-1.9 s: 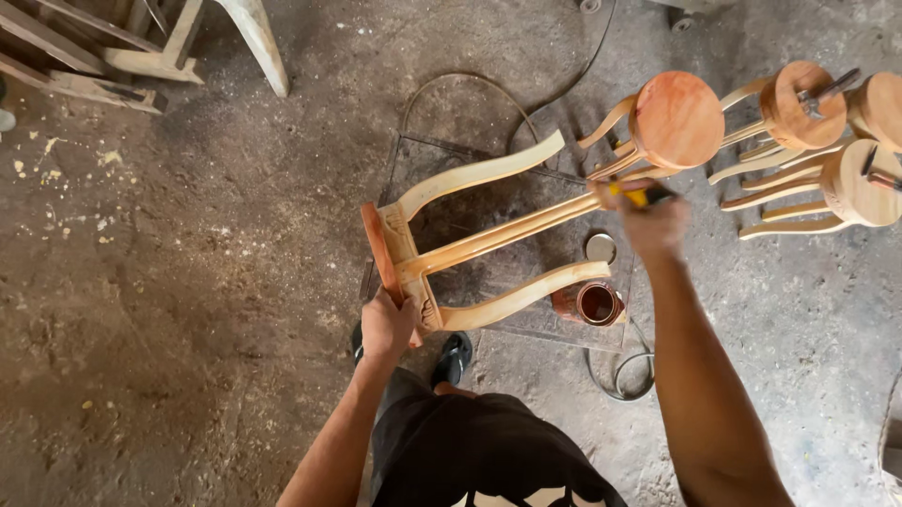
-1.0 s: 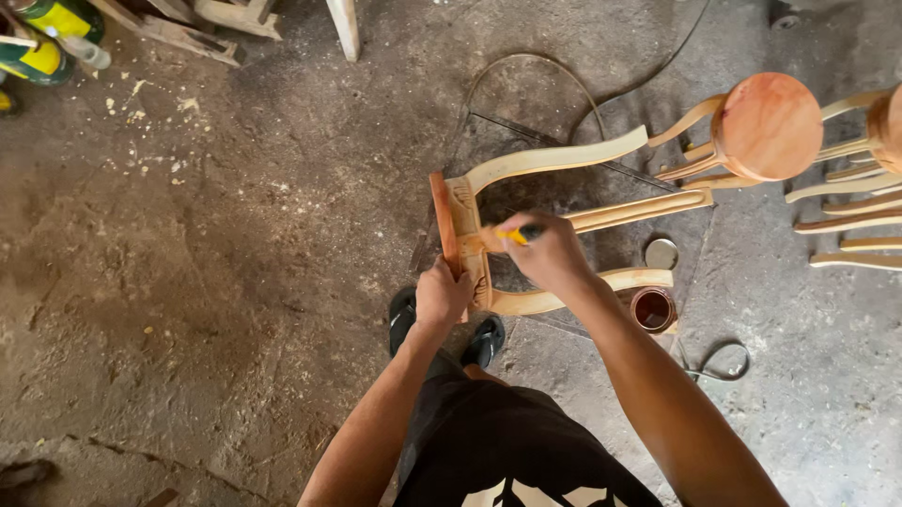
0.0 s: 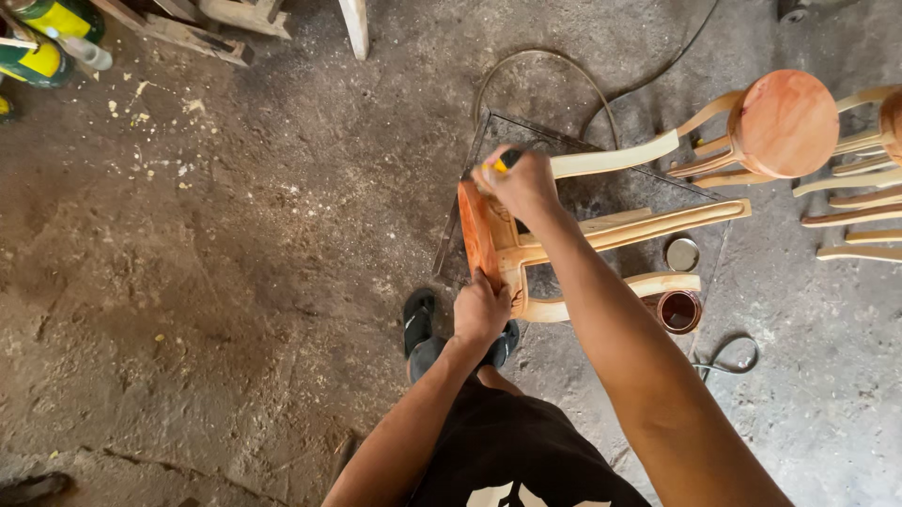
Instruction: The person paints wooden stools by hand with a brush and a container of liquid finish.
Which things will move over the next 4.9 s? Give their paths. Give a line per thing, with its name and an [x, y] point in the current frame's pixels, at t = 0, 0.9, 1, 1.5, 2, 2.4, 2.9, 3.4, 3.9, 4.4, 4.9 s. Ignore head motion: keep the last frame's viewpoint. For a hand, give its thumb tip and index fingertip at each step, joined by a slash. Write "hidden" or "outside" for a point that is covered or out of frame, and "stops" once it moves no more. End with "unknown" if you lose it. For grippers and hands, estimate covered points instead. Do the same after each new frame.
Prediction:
wooden stool with curved legs and reddish round seat: [571, 239] [556, 231] [560, 228] [543, 204] [568, 202] [553, 208] [557, 208] [567, 196] [572, 209] [578, 210] [582, 209]
paintbrush with yellow and black handle: [499, 168] [522, 234] [532, 233] [683, 355] [689, 309] [699, 340] [806, 292] [729, 273] [633, 222] [557, 203] [648, 146]
left hand: [507, 288]/[476, 271] [489, 206]/[474, 214] [491, 205]/[477, 208] [484, 219]/[476, 218] [508, 238]/[497, 230] [498, 243]/[483, 234] [503, 237]/[482, 227] [522, 234]/[503, 226] [521, 248]/[503, 239] [517, 255]/[499, 239] [517, 255]/[501, 241]
right hand: [482, 171]/[485, 172] [519, 249]/[516, 227] [513, 250]/[518, 226] [681, 354]/[689, 346] [694, 308]/[697, 309] [713, 344]/[708, 344] [814, 316]/[807, 309] [756, 297]/[744, 290] [643, 236]/[646, 226] [559, 206]/[561, 195] [642, 151]/[645, 145]

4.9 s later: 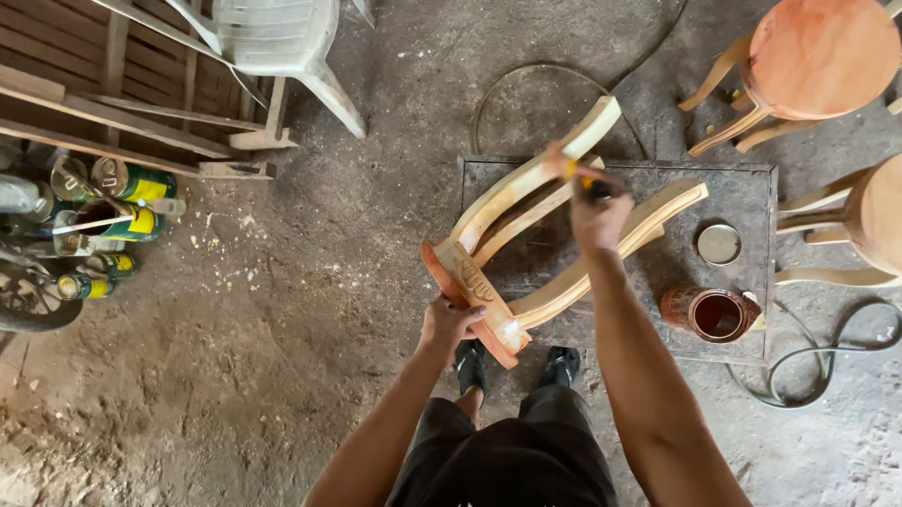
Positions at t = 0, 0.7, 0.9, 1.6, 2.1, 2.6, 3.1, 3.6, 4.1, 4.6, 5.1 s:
wooden stool with curved legs and reddish round seat: [543, 246] [538, 241] [538, 243] [536, 233] [535, 223] [542, 230] [532, 235] [541, 234] [530, 231] [512, 249] [509, 251]
paintbrush with yellow and black handle: [575, 172] [549, 193] [636, 128] [786, 234] outside [795, 329] [737, 322] [737, 302] [724, 327] [443, 210] [499, 300]
left hand: [483, 312]/[472, 298] [485, 303]/[476, 289] [483, 306]/[474, 292] [488, 292]/[479, 286] [469, 280]/[458, 271] [481, 286]/[469, 276] [482, 295]/[470, 285] [487, 300]/[475, 290] [486, 293]/[471, 284] [478, 305]/[459, 291] [482, 311]/[456, 292]
right hand: [571, 178]/[571, 172] [579, 182]/[571, 175] [635, 134]/[637, 126] [781, 260]/[791, 250] outside [799, 341]/[802, 337] [748, 326]/[753, 324] [743, 308]/[745, 309] [761, 344]/[750, 342] [435, 218]/[440, 212] [495, 292]/[497, 286]

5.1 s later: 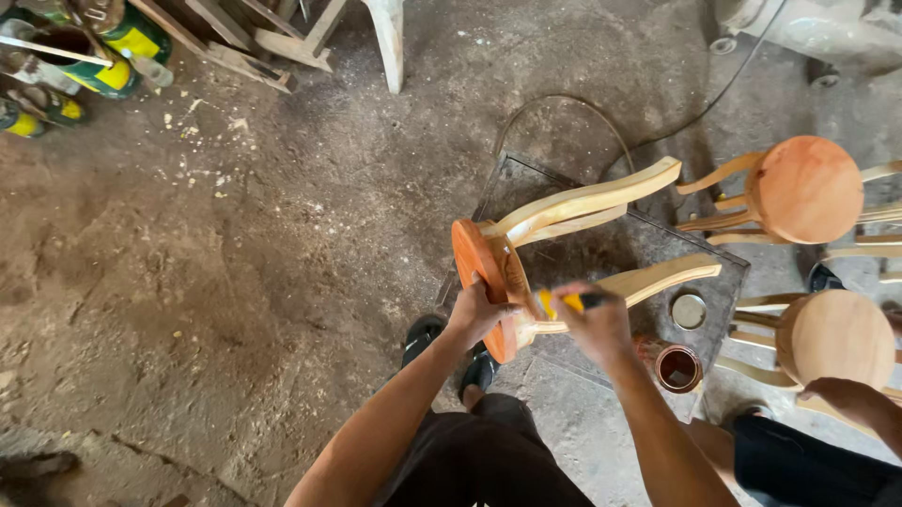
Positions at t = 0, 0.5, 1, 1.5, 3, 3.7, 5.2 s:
wooden stool with curved legs and reddish round seat: [564, 261] [577, 264] [566, 253] [571, 259] [577, 269] [582, 261] [577, 248]
paintbrush with yellow and black handle: [555, 303] [506, 204] [528, 173] [544, 179] [675, 161] [687, 160] [723, 207]
left hand: [519, 305]/[493, 278] [522, 314]/[496, 294] [531, 309]/[480, 279] [532, 286]/[489, 270] [524, 288]/[497, 264] [525, 280]/[502, 253] [503, 273]/[489, 228]
right hand: [555, 295]/[556, 290] [507, 201]/[527, 203] [517, 187]/[541, 185] [547, 192]/[550, 180] [684, 157]/[676, 170] [676, 156]/[682, 159] [730, 203]/[739, 196]

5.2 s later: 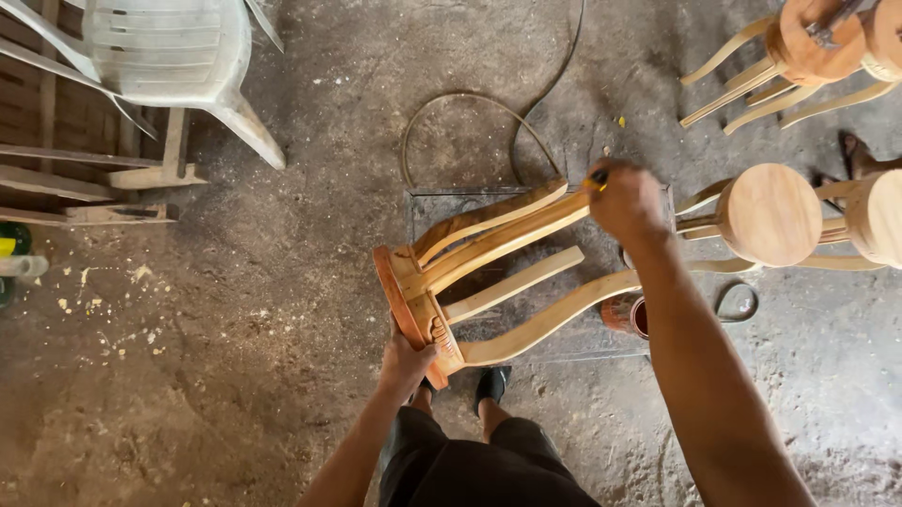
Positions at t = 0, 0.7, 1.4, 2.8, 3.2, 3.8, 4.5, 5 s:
wooden stool with curved legs and reddish round seat: [490, 279] [494, 275] [500, 277] [485, 271] [471, 276] [496, 284] [478, 285] [479, 289]
paintbrush with yellow and black handle: [595, 183] [641, 171] [474, 304] [674, 317] [722, 343] [492, 320] [502, 295] [526, 289]
left hand: [436, 341]/[402, 301] [435, 343]/[394, 303] [437, 357]/[397, 317] [418, 351]/[406, 333] [415, 370]/[405, 353] [425, 381]/[401, 357] [415, 379]/[380, 341] [416, 388]/[387, 353]
right hand: [599, 177]/[603, 166] [621, 171]/[626, 167] [478, 281]/[484, 275] [681, 312]/[686, 311] [744, 350]/[744, 349] [501, 330]/[501, 321] [495, 289]/[507, 299] [526, 280]/[538, 287]

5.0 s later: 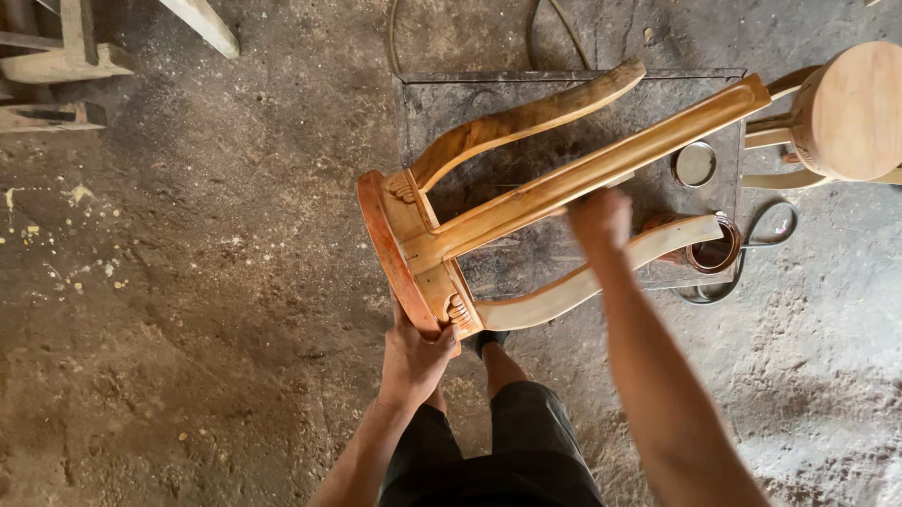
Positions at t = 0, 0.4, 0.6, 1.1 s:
paintbrush with yellow and black handle: [564, 211] [559, 240] [555, 262] [545, 322]
right hand: [565, 201]/[577, 208] [623, 167]/[634, 166] [637, 162]/[643, 159] [566, 316]/[566, 307]

